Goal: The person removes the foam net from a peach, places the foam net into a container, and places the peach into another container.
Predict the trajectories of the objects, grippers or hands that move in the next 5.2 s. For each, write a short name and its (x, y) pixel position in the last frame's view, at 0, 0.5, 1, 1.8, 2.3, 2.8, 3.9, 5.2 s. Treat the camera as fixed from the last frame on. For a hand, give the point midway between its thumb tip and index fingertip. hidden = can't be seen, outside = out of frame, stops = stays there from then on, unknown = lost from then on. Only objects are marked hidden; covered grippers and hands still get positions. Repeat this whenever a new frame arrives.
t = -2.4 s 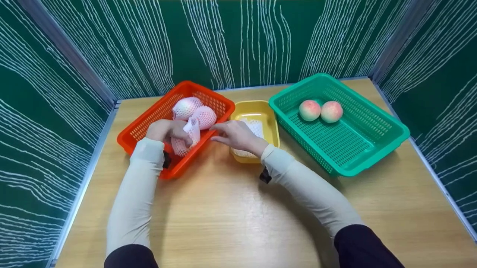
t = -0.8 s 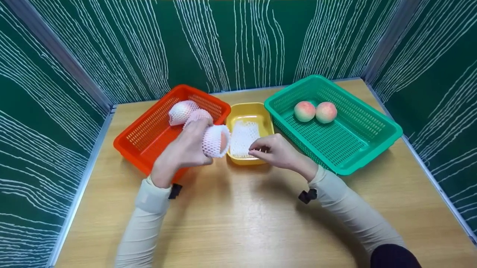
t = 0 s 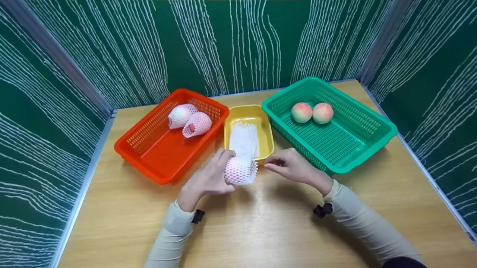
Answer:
pink and yellow peach: (237, 170) (242, 178) (249, 180) (248, 179) (252, 179) (246, 179) (231, 176) (228, 175)
white foam net: (241, 170) (246, 177) (253, 180) (252, 179) (256, 179) (251, 179) (235, 174) (232, 174)
left hand: (244, 170) (249, 176) (254, 179) (257, 178) (259, 178) (257, 176) (242, 175) (237, 174)
right hand: (273, 165) (277, 172) (278, 176) (279, 179) (281, 180) stops

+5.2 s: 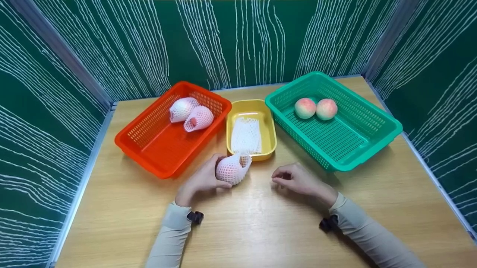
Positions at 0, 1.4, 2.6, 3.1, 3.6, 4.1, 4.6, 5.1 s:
pink and yellow peach: (230, 170) (245, 163) (253, 166) (252, 169) (261, 167) (266, 166) (271, 166) (275, 166)
white foam net: (234, 169) (253, 163) (257, 165) (256, 168) (259, 167) (263, 166) stops
left hand: (239, 169) (253, 161) (262, 166) (262, 168) (259, 167) (256, 164) stops
right hand: (282, 179) (285, 163) (270, 167) (267, 170) (274, 167) (278, 165) (284, 166) (291, 165)

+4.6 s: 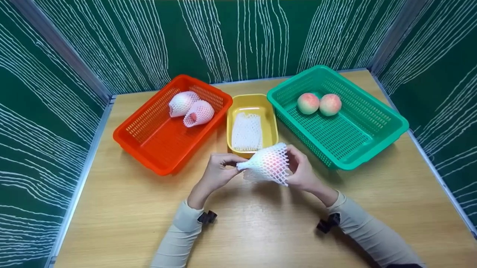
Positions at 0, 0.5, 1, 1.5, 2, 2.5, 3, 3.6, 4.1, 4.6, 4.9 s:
pink and yellow peach: (272, 164) (276, 165) (284, 166) (292, 165) (297, 165) (298, 166) stops
white foam net: (267, 165) (267, 165) (265, 168) (261, 169) (254, 166) (249, 141) (248, 116) (253, 120) (258, 124) stops
left hand: (256, 163) (255, 164) (253, 165) (249, 166) (244, 164) (241, 148) (249, 127) (260, 129) (276, 137) (280, 145) (281, 146)
right hand: (286, 164) (293, 163) (297, 165) (306, 164) (311, 164) (312, 165) stops

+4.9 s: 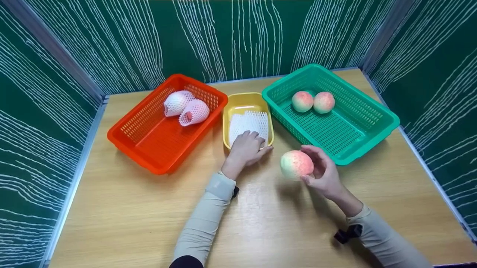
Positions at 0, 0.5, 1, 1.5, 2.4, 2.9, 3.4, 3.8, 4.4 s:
pink and yellow peach: (297, 164) (300, 160) (308, 145) (314, 120) (316, 80) (318, 80) (310, 80) stops
left hand: (276, 144) (274, 141) (273, 148) (280, 154) (308, 151) (316, 147) (321, 145) (325, 146) (324, 146)
right hand: (310, 161) (312, 158) (321, 144) (329, 117) (326, 75) (324, 76) (316, 75) stops

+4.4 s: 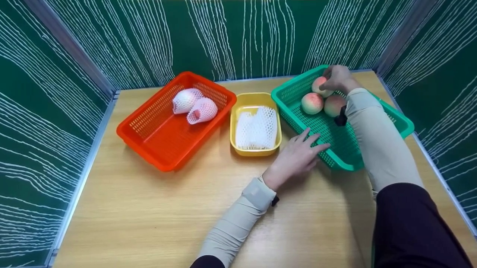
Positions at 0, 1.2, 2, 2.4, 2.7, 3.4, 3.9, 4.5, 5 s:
left hand: (334, 150) (333, 151) (306, 156) (285, 164) (272, 167) (246, 168) (228, 152) (212, 116) (212, 104)
right hand: (330, 80) (328, 81) (318, 111) (309, 129) (306, 143) (291, 160) (262, 161) (223, 129) (215, 129)

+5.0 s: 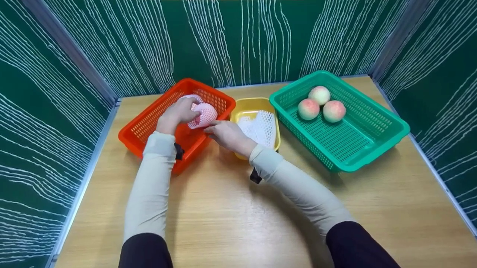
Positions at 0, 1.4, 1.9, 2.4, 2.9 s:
left hand: (211, 108) (218, 111) (219, 115) (214, 107) (214, 105)
right hand: (214, 132) (215, 134) (214, 133) (215, 133) (223, 137)

